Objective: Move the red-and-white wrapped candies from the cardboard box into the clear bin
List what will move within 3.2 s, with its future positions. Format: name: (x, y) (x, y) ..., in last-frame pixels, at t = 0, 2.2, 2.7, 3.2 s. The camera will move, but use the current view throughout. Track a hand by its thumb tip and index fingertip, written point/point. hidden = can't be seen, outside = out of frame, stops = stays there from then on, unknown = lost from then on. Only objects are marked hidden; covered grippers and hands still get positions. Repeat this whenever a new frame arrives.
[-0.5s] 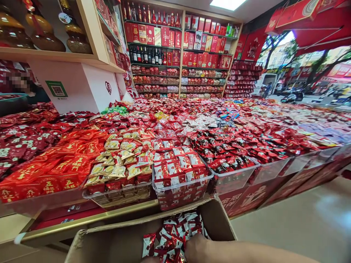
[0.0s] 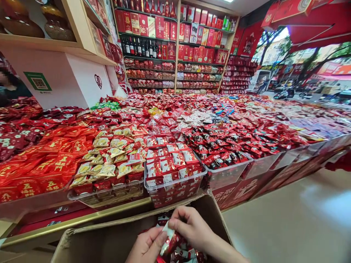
red-and-white wrapped candy: (169, 238) (151, 150) (150, 149) (153, 152)
right hand: (168, 221)/(173, 228) (151, 149)/(154, 148) (149, 151)/(154, 149) (153, 146)/(155, 144)

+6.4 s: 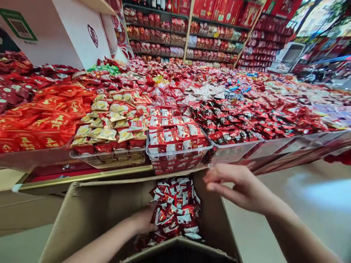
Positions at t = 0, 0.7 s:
left hand: (158, 229)/(162, 207) (190, 195)/(186, 196)
right hand: (212, 187)/(208, 189) (209, 205)/(205, 205)

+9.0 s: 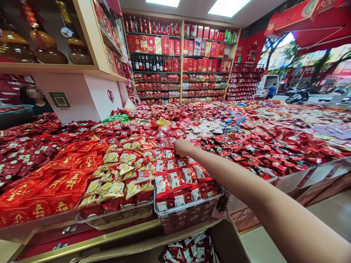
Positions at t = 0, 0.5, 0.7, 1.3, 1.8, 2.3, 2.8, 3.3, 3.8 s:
red-and-white wrapped candy: hidden hidden hidden hidden outside (196, 261) (184, 256) outside (219, 246)
right hand: (175, 151)/(176, 147) (176, 150)/(177, 147) (174, 149)/(177, 146) (242, 248)/(236, 243) (207, 262)/outside (196, 227)/(209, 250) outside outside (227, 229)/(225, 237)

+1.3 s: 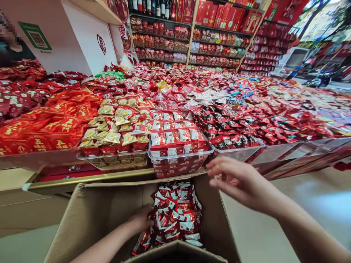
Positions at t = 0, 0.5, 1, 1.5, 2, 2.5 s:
red-and-white wrapped candy: hidden (181, 203) (176, 189) (167, 186) (178, 194) (197, 182)
left hand: (154, 220)/(155, 214) (169, 206)/(168, 210) (168, 184)/(166, 171) (165, 187)/(159, 172) (184, 193)/(173, 169) (203, 189)/(186, 162)
right hand: (215, 182)/(212, 180) (185, 192)/(186, 197) (180, 169)/(189, 185) (177, 197)/(175, 197) (186, 193)/(183, 193) (206, 171)/(203, 178)

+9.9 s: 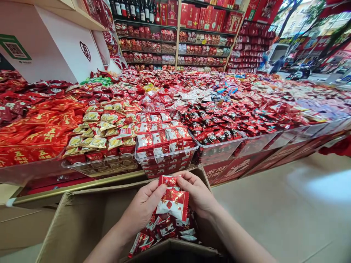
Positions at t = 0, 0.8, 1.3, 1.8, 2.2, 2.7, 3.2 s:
bunch of red-and-white wrapped candies: (173, 198) (168, 197) (175, 199) (183, 198) (179, 141) stops
left hand: (168, 187)/(174, 185) (162, 185)/(153, 197) (169, 181)/(163, 196) (179, 191)/(175, 199) (172, 142)/(171, 143) (173, 139)/(172, 143) (175, 140)/(173, 144)
right hand: (179, 180)/(176, 179) (183, 182)/(181, 186) (183, 207)/(183, 222) (184, 202)/(181, 199) (190, 132)/(193, 129) (189, 137)/(191, 135) (190, 138)/(192, 141)

